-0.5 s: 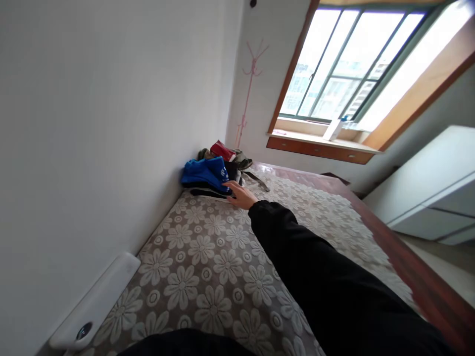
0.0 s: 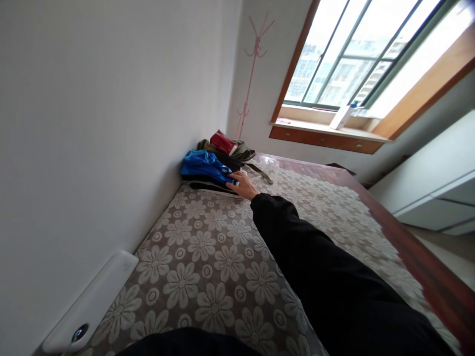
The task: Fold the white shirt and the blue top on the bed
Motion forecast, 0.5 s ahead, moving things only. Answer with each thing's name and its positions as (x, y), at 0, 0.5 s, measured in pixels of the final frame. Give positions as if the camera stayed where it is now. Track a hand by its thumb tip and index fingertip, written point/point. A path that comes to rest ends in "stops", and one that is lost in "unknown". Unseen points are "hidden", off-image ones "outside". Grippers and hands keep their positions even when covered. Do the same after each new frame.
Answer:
blue marathon T-shirt: (207, 168) (258, 215)
right hand: (227, 184)/(226, 178) (291, 219)/(286, 220)

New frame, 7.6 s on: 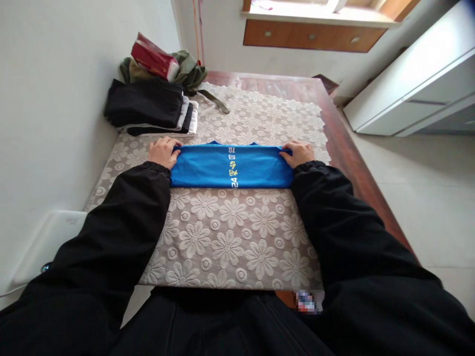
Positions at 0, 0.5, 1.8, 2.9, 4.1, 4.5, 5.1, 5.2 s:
blue marathon T-shirt: (232, 166) (231, 172) (227, 196) (230, 195) hidden hidden (232, 265) (232, 265)
left hand: (179, 151)/(181, 148) (150, 180)/(147, 175) (191, 209)/(190, 191) (172, 155)/(167, 151) unknown
right hand: (280, 153)/(280, 151) (325, 191)/(332, 186) (275, 217)/(270, 195) (289, 154)/(295, 152) unknown

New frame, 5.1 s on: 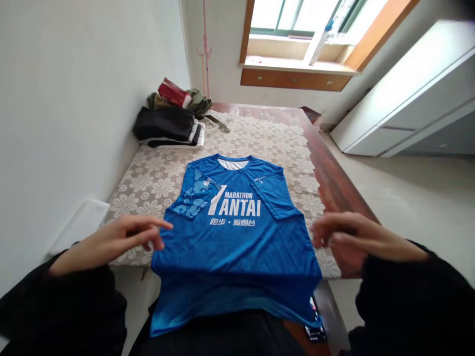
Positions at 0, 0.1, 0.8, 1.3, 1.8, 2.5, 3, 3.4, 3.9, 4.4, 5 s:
blue marathon T-shirt: (235, 240) (235, 240) (233, 210) (239, 190) (237, 185) (235, 193) (237, 203) (239, 209) (240, 212) (241, 213) (241, 216)
left hand: (166, 219)/(176, 218) (179, 192)/(184, 192) (199, 159)/(200, 160) (201, 130)/(200, 136) (210, 124)/(206, 123) (219, 152)/(218, 144) (193, 189)/(192, 184) (159, 254)/(153, 252) (169, 257)/(164, 257) (175, 264)/(170, 261) (184, 277)/(180, 264)
right hand: (311, 214)/(299, 216) (289, 185)/(286, 190) (266, 162)/(266, 164) (274, 139)/(273, 143) (270, 126)/(271, 127) (256, 156)/(255, 148) (287, 184)/(285, 187) (317, 257)/(323, 266) (318, 263)/(323, 271) (328, 263)/(329, 273) (317, 280)/(314, 272)

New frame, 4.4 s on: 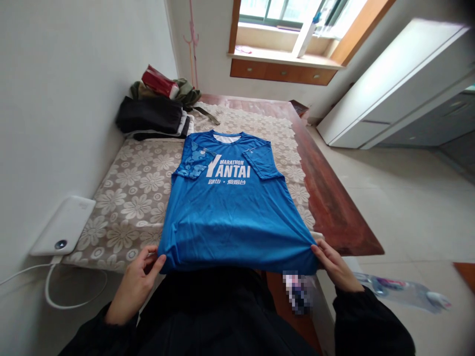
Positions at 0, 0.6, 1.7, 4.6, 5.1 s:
blue marathon T-shirt: (232, 204) (232, 207) (231, 214) hidden (231, 200)
left hand: (167, 255)/(163, 254) (177, 267)/(173, 256) (169, 274)/(170, 262) unknown
right hand: (311, 245)/(312, 254) (302, 260)/(299, 254) (305, 270)/(301, 267) unknown

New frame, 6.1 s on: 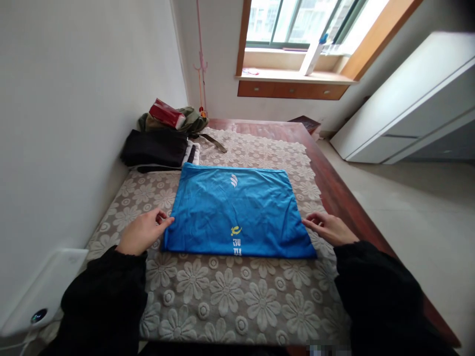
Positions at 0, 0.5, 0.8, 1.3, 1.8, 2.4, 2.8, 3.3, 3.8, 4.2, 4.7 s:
blue marathon T-shirt: (235, 212) (235, 212) (236, 214) (236, 218) (236, 220) (235, 225) (235, 225) (235, 239) (236, 214) stops
left hand: (173, 219)/(165, 223) (172, 248)/(162, 249) (175, 252)/(170, 245) (169, 261)/(158, 257) (168, 264)/(156, 263) (157, 272)/(154, 262) (153, 260)/(152, 253) (135, 251)/(134, 250) (173, 192)/(173, 188) (231, 214)/(231, 197) (236, 224)/(233, 200)
right hand: (301, 222)/(307, 226) (305, 257)/(314, 260) (313, 262)/(318, 262) (316, 261)/(322, 265) (318, 264)/(326, 268) (325, 281)/(320, 266) (326, 272)/(323, 260) (352, 254)/(347, 252) (295, 198)/(294, 197) (234, 218)/(233, 198) (231, 232)/(234, 198)

